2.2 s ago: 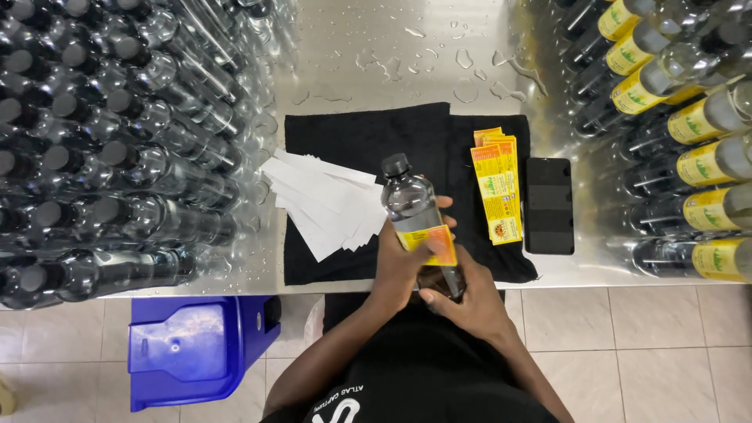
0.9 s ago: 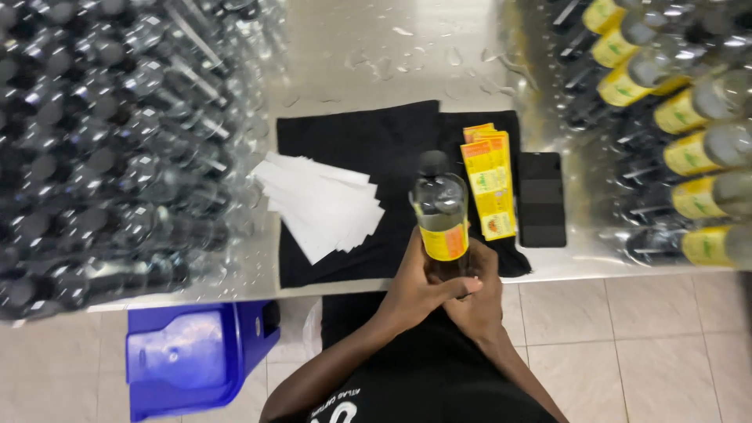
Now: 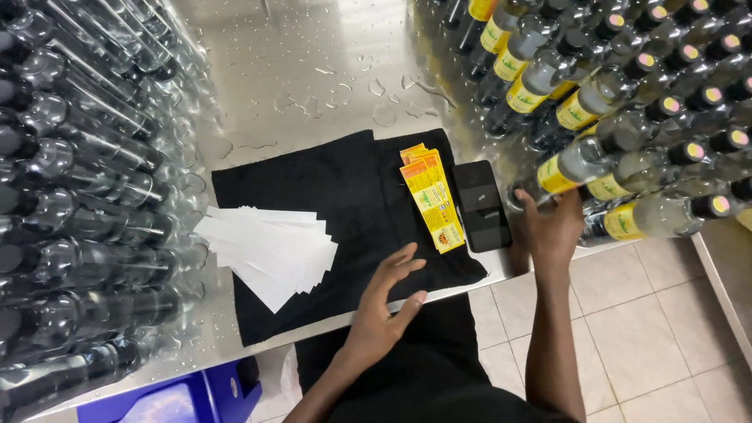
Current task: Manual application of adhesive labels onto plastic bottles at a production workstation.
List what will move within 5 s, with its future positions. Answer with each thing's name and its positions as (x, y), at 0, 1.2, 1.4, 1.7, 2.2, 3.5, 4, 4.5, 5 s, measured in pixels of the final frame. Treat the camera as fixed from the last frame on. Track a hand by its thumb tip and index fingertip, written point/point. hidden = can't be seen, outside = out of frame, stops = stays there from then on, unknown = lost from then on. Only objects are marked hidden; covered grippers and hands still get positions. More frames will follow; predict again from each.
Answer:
clear plastic bottle with black cap and yellow label: (566, 168) (547, 124) stops
yellow and orange adhesive label: (434, 204) (434, 204) (423, 202) (425, 201) (441, 220) (462, 247) (439, 234) (402, 244) (407, 240)
left hand: (424, 295)/(426, 263) (339, 288)/(341, 270) (294, 277)/(295, 260) (208, 124)/(181, 108) (141, 28)/(97, 33) (381, 234)/(327, 196) (369, 240)/(334, 213) (361, 233)/(361, 213) (384, 240)/(388, 231)
right hand: (518, 195)/(555, 185) (412, 221)/(425, 199) (421, 218)/(420, 205) (434, 204)/(425, 195) (470, 240)/(466, 230) (485, 256)/(482, 252) (464, 249)/(462, 243) (420, 243)/(422, 229) (395, 249)/(397, 226)

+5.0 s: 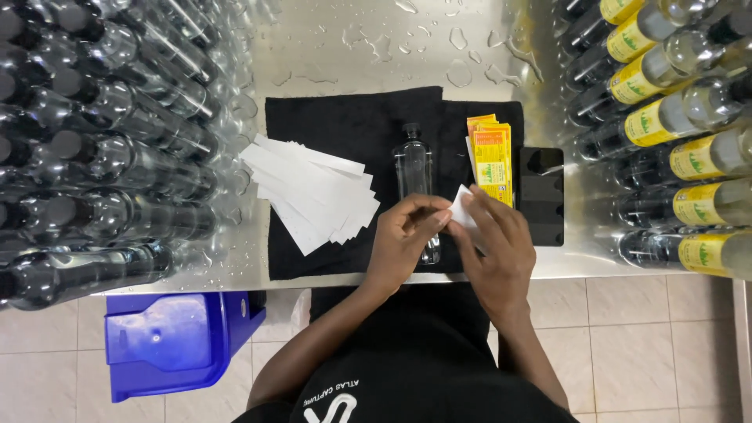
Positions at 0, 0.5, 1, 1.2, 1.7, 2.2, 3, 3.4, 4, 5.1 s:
yellow and orange adhesive label: (470, 217) (498, 234) (440, 262) (464, 285) (463, 250) (449, 251) (422, 215) (413, 215) (434, 225) (424, 186)
white label backing paper: (465, 209) (477, 231) (438, 250) (461, 285) (458, 256) (402, 265) hidden hidden hidden hidden
left hand: (444, 211)/(448, 202) (453, 225)/(455, 213) (422, 213)/(406, 186) (453, 245)/(447, 218) (453, 302)/(461, 260) (382, 244)/(406, 247) (400, 212)/(419, 202) (392, 210)/(396, 198) (409, 224)/(411, 217) (396, 183)/(391, 168)
right hand: (452, 222)/(462, 199) (509, 229)/(513, 228) (529, 255)/(514, 245) (484, 260)/(483, 246) (463, 280)/(463, 273) (441, 289)/(432, 275) (456, 267)/(439, 265) (472, 247)/(469, 227) (452, 222)/(459, 220) (442, 181)/(449, 189)

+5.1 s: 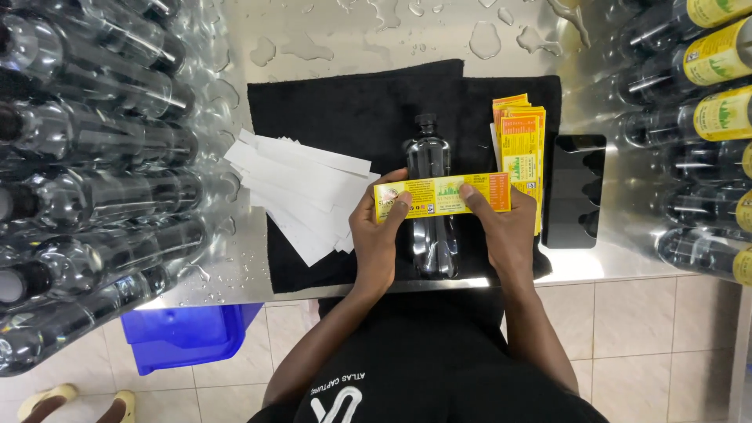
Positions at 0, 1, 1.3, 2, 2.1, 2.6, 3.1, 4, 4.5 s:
clear plastic bottle with black cap: (431, 200) (431, 200) (431, 200) (416, 204) (429, 213) (474, 221) (470, 275) (430, 294) (444, 283)
yellow and orange adhesive label: (442, 196) (442, 196) (441, 194) (418, 218) (425, 246) (469, 243) (482, 315) (442, 331) (459, 311)
left hand: (410, 199)/(403, 176) (409, 197)/(404, 176) (410, 194)/(404, 174) (397, 209)/(386, 186) (403, 234)/(389, 200) (412, 328)/(370, 289) (441, 367)/(447, 300) (409, 366)/(381, 234) (426, 307)/(431, 225)
right hand: (463, 187)/(470, 193) (464, 188)/(472, 195) (457, 187)/(468, 199) (423, 265)/(440, 215) (403, 284)/(422, 221) (433, 287)/(455, 234) (434, 285)/(482, 246) (424, 319)/(463, 279) (504, 362)/(436, 321)

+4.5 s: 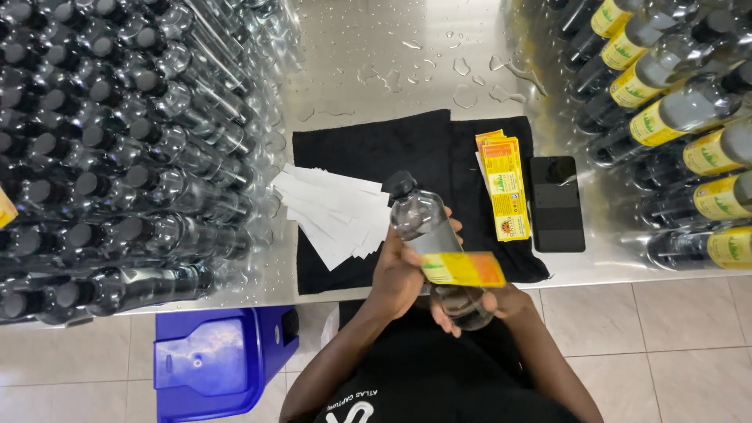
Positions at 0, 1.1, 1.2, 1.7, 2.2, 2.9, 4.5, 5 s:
clear plastic bottle with black cap: (435, 250) (423, 239) (424, 234) (423, 232) (429, 235) (576, 271) (677, 130) (677, 130)
yellow and orange adhesive label: (447, 268) (428, 253) (429, 248) (427, 241) (436, 245) hidden (663, 138) (663, 138)
left hand: (416, 255)/(421, 202) (457, 264)/(448, 224) (459, 263)/(446, 221) (455, 248)/(431, 210) (452, 239)/(426, 206) (522, 315)/(515, 231) unknown
right hand: (488, 310)/(432, 289) (430, 302)/(437, 262) (430, 298)/(441, 253) (428, 292)/(453, 248) (432, 284)/(465, 244) (518, 277)/(571, 257) (548, 126)/(560, 103) (549, 106)/(555, 85)

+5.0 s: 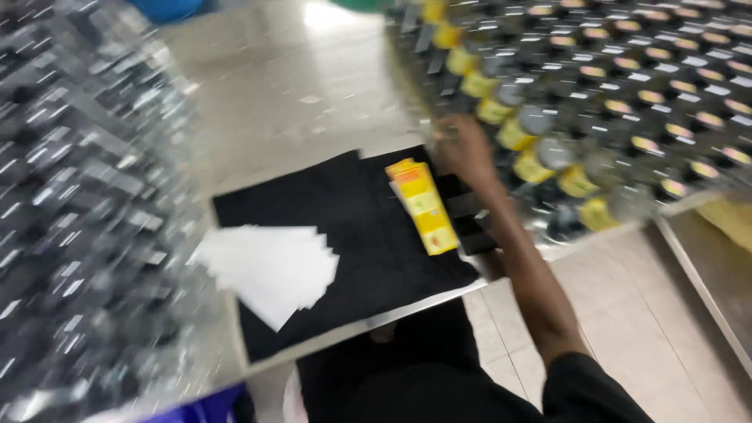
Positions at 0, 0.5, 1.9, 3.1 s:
clear plastic bottle with black cap: hidden hidden (315, 186) (362, 254)
right hand: (442, 141)/(442, 123) (420, 232)/(417, 222) (396, 263)/(402, 234) (396, 262)/(380, 251)

